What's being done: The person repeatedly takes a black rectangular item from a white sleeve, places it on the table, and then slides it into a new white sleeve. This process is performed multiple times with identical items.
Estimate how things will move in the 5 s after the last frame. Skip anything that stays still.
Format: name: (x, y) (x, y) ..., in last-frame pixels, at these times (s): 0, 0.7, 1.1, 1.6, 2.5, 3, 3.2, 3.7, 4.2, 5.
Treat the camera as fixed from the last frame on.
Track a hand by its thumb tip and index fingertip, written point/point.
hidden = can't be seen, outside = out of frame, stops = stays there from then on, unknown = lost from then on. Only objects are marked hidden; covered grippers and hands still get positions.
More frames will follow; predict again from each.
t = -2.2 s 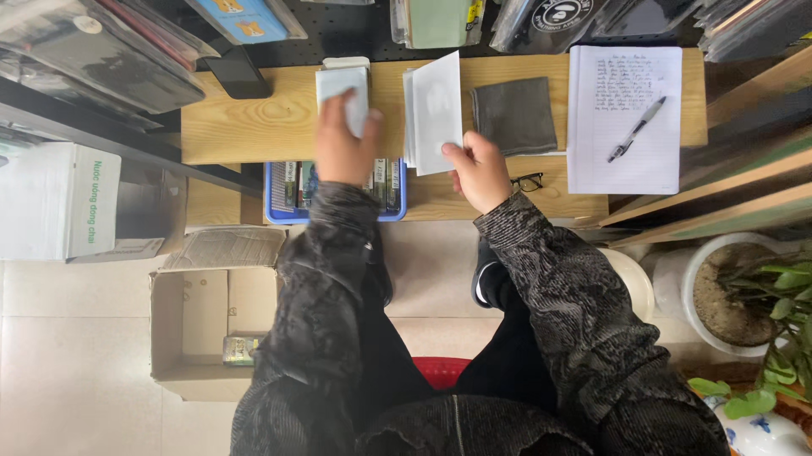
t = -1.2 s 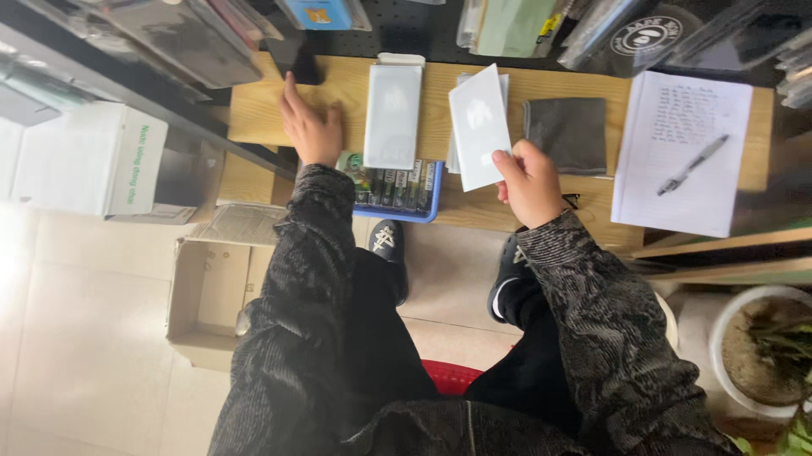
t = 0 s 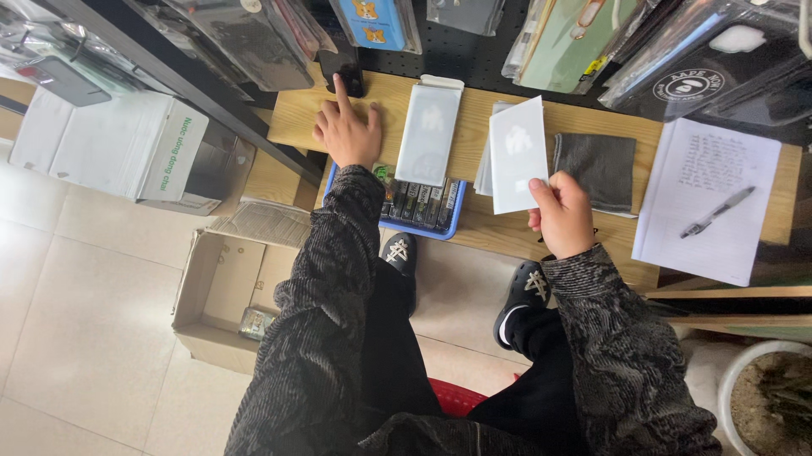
white translucent sleeve: (519, 156) (523, 154) (522, 150) (519, 152) (521, 152) (524, 152) (523, 150) (498, 161) (469, 174) (478, 187)
left hand: (375, 106)/(333, 78) (377, 108)/(326, 81) (372, 68)/(304, 41) (371, 64)/(313, 36) (368, 67)/(323, 55) (376, 78)/(320, 48) (377, 113)/(329, 84) (467, 159)/(488, 148) (436, 149)/(497, 148) (454, 155)/(515, 168)
right hand: (534, 188)/(544, 209) (537, 185)/(539, 208) (537, 183)/(552, 207) (534, 186)/(549, 209) (535, 185)/(551, 208) (536, 185)/(551, 208) (534, 181)/(537, 206) (526, 200)/(526, 218) (485, 222)/(482, 230) (510, 213)/(502, 213)

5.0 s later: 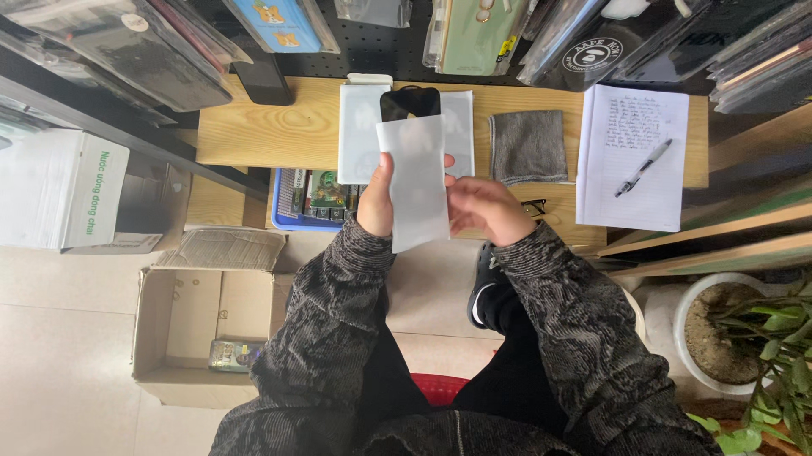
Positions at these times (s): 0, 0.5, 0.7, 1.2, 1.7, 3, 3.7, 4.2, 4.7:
white translucent sleeve: (415, 182) (481, 248) (489, 264) (477, 249) (455, 221) (392, 188) (412, 196) (439, 211) (427, 200)
black glass screen protector: (412, 149) (495, 207) (524, 177) (499, 189) (460, 212) (403, 176) (421, 187) (449, 207) (432, 195)
left hand: (383, 155)/(446, 158) (462, 208)/(525, 225) (481, 228)/(535, 252) (461, 198)/(526, 220) (434, 184)/(487, 191) (364, 154)/(427, 147) (374, 158)/(435, 154) (427, 182)/(473, 189) (405, 168)/(453, 169)
right hand: (451, 202)/(444, 204) (555, 164)/(487, 137) (593, 135)/(538, 106) (559, 140)/(511, 120) (509, 163)/(476, 142) (419, 270)/(395, 221) (426, 271)/(398, 227) (474, 219)/(451, 168) (465, 222)/(458, 156)

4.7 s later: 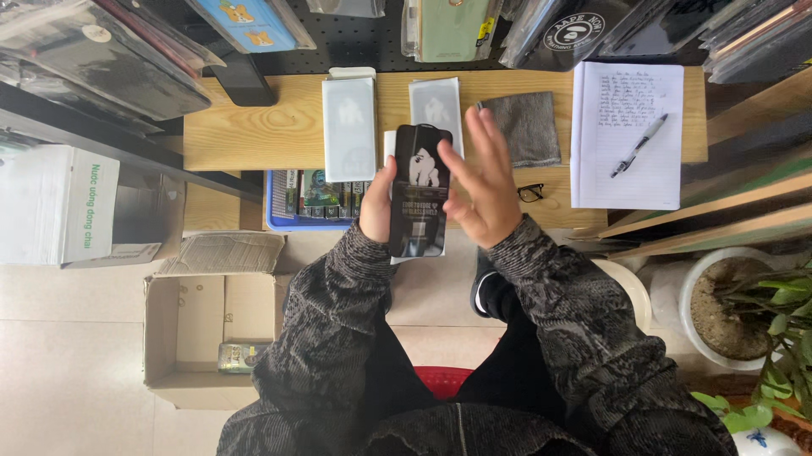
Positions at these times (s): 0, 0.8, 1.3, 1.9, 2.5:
white translucent sleeve: (415, 195) (385, 184) (415, 195) (430, 212) (394, 180)
black glass screen protector: (420, 190) (391, 175) (420, 189) (440, 208) (398, 173)
left hand: (390, 164)/(440, 162) (345, 149)/(417, 146) (374, 150)/(429, 152) (420, 181)/(462, 187) (360, 150)/(418, 150)
right hand: (450, 217)/(440, 149) (400, 290)/(371, 249) (423, 252)/(395, 208) (463, 202)/(446, 146) (401, 283)/(373, 236)

